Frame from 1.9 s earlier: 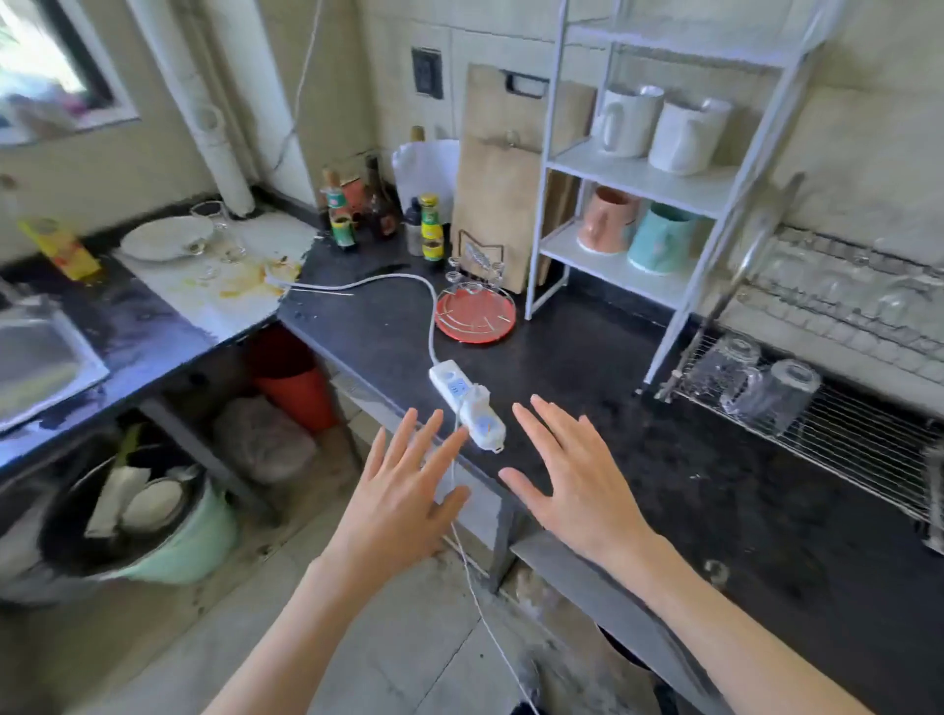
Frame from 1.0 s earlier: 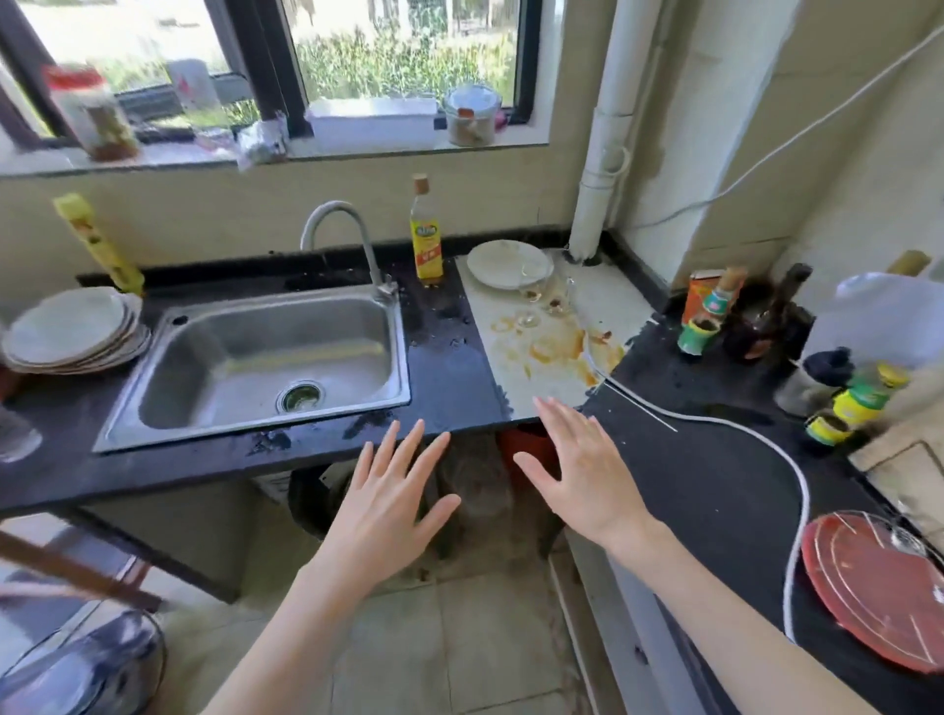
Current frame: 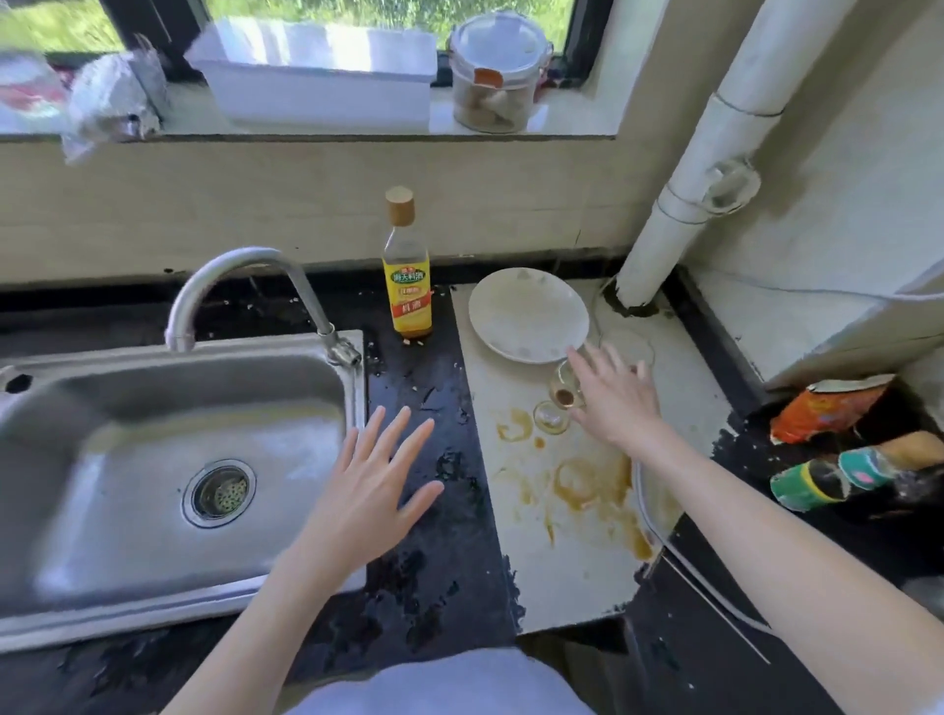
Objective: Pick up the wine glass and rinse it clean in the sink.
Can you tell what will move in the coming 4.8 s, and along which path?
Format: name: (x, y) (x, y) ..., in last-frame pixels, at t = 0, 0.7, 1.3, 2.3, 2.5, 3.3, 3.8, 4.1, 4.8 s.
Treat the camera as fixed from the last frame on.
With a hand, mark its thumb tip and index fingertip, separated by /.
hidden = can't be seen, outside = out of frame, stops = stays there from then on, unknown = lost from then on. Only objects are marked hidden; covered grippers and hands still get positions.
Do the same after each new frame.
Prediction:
small stemmed wine glass: (563, 394) (449, 405) (286, 442) (256, 477) (255, 481) (268, 477) (288, 464) (256, 463) (274, 474)
left hand: (444, 479)/(430, 415) (426, 446)/(395, 375) (256, 430)/(241, 394) (245, 454)/(211, 429) (243, 460)/(210, 434) (225, 443)/(242, 461) (231, 426)/(235, 431) (209, 411)/(230, 429) (223, 422)/(237, 423)
right hand: (566, 401)/(571, 338) (438, 402)/(433, 352) (271, 364)/(306, 325) (313, 409)/(326, 361) (313, 410)/(326, 362) (260, 425)/(281, 412) (265, 419)/(247, 447) (221, 418)/(205, 454) (257, 425)/(220, 472)

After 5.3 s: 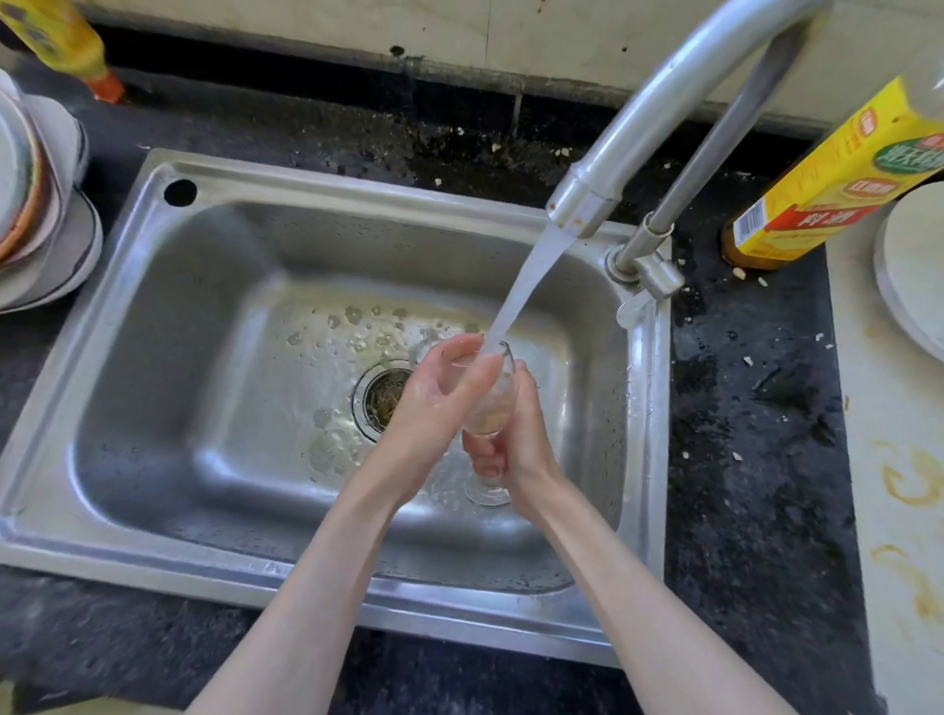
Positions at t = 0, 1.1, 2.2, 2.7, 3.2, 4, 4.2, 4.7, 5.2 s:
small stemmed wine glass: (484, 407) (474, 463) (486, 399) (484, 409) (498, 419) (494, 421) (488, 414) (490, 421) (484, 411)
left hand: (506, 353)/(490, 339) (437, 416)/(460, 428) (481, 444)/(499, 418) (467, 451)/(488, 447) (486, 457)/(500, 458) (484, 452)/(481, 444) (491, 456)/(507, 445) (464, 462)/(479, 459) (476, 435)/(458, 418)
right hand: (516, 352)/(459, 427) (484, 431)/(467, 466) (500, 328)/(475, 387) (496, 352)/(471, 384) (507, 354)/(462, 420) (493, 363)/(458, 407) (494, 352)/(455, 396) (490, 351)/(441, 411) (481, 363)/(446, 387)

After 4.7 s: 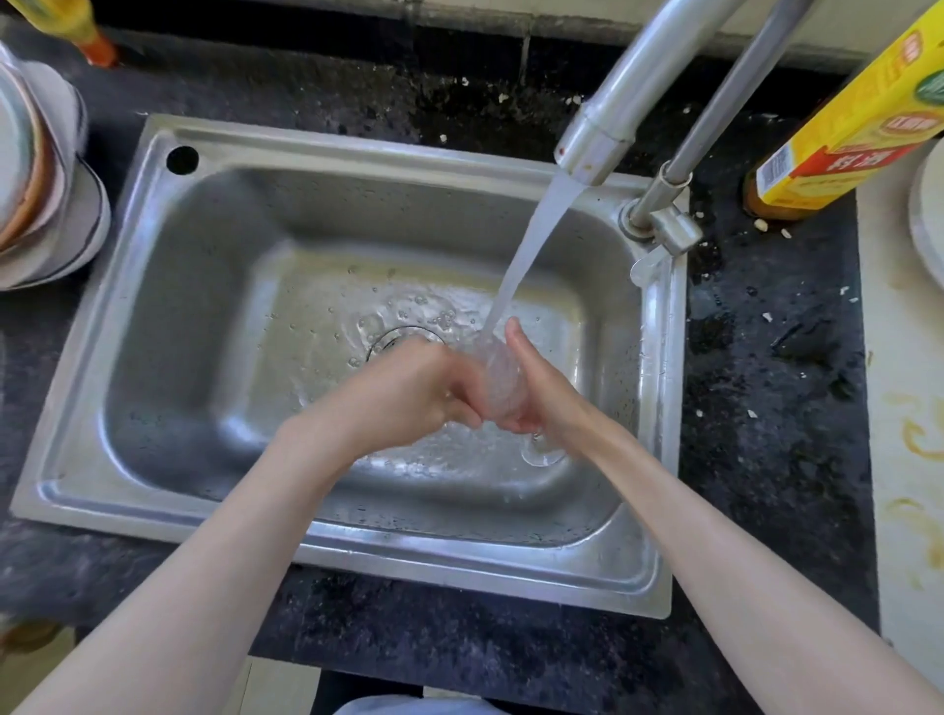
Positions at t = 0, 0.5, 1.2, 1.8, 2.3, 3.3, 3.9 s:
small stemmed wine glass: (501, 383) (495, 373) (476, 372) (444, 335) (438, 338) (514, 314) (513, 306)
left hand: (477, 424)/(491, 421) (488, 398)/(469, 381) (475, 326)/(472, 329) (406, 274)/(404, 287) (389, 293)/(416, 333) (575, 309)/(530, 235) (571, 314)/(504, 206)
right hand: (500, 313)/(453, 375) (492, 325)/(457, 351) (499, 320)/(432, 365) (488, 318)/(477, 343) (493, 291)/(469, 318) (496, 359)/(493, 342) (552, 328)/(548, 290)

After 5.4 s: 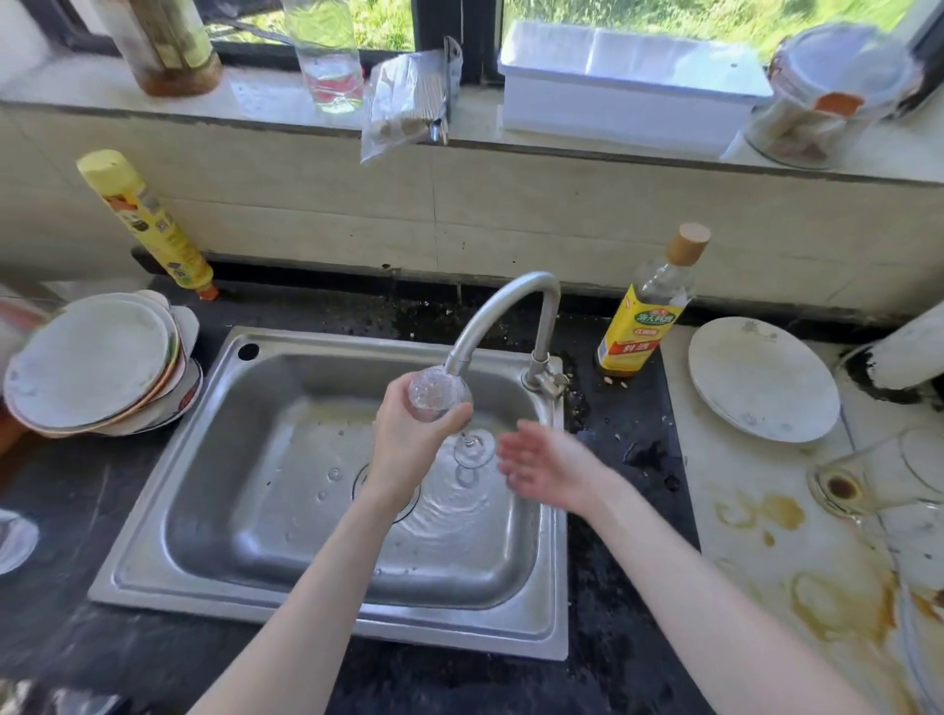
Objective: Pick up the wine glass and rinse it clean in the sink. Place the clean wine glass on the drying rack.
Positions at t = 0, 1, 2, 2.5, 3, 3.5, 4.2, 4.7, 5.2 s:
small stemmed wine glass: (445, 408) (457, 453) outside hidden hidden hidden hidden hidden hidden
left hand: (468, 409)/(435, 372) (466, 499)/(438, 447) (607, 662)/(629, 579) unknown
right hand: (513, 425)/(491, 445) (466, 410)/(459, 425) (756, 682)/(722, 654) unknown

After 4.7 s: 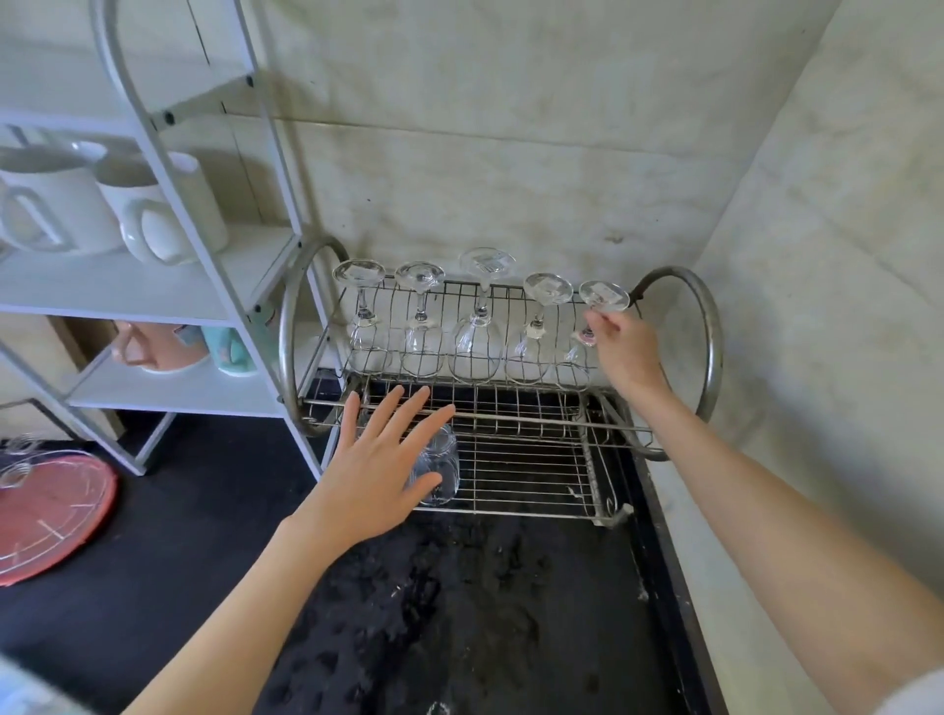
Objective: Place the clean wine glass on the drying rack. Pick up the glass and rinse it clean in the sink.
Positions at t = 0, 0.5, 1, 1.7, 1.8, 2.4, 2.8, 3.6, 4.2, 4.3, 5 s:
small stemmed wine glass: (586, 339) (585, 340) (597, 371) hidden hidden hidden hidden hidden hidden hidden hidden
left hand: (437, 472)/(444, 409) (440, 468)/(449, 395) (407, 566)/(410, 463) outside outside unknown
right hand: (591, 310)/(582, 325) (590, 322)/(601, 310) (474, 479)/(496, 407) outside unknown

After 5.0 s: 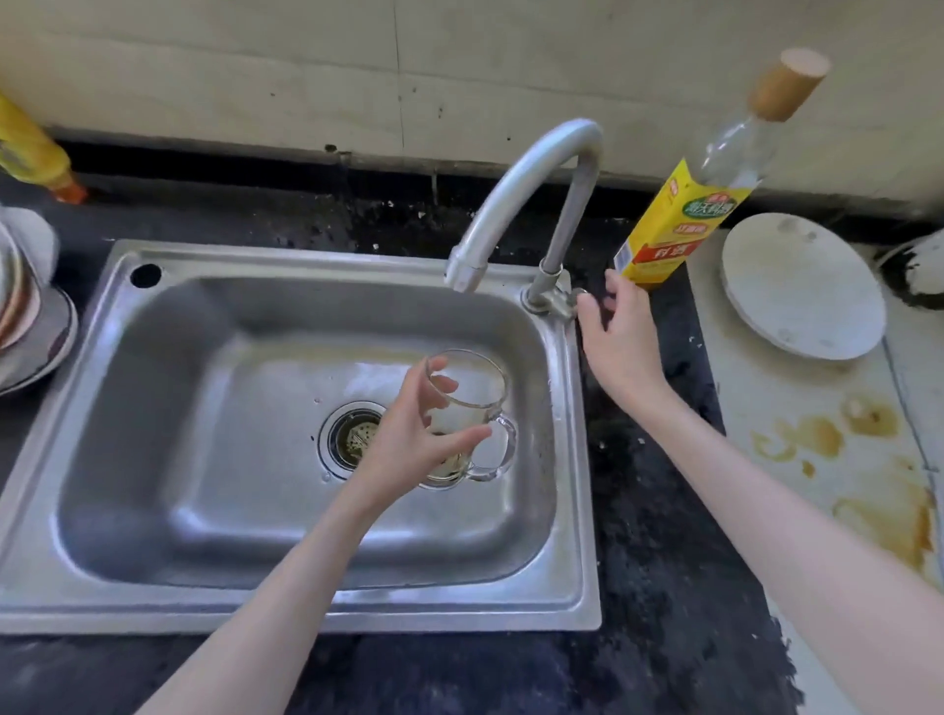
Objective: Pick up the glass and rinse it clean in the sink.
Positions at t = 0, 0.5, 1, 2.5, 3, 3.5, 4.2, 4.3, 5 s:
clear glass mug with handle: (462, 417) (442, 414) (442, 425) (420, 432) (441, 432) (426, 449) (426, 427) (428, 416) (449, 405)
left hand: (493, 432)/(457, 366) (468, 392)/(438, 362) (469, 404)/(439, 372) (453, 465)/(411, 394) (411, 429)/(426, 416) (427, 399)/(423, 401) (426, 402)/(387, 365) (422, 382)/(395, 355) (449, 404)/(423, 355)
right hand: (583, 290)/(601, 268) (541, 346)/(543, 311) (542, 367)/(543, 315) (451, 456)/(458, 470) (478, 412)/(484, 436) (461, 412)/(464, 434) (456, 387)/(434, 411) (454, 388)/(427, 401) (479, 370)/(441, 393)

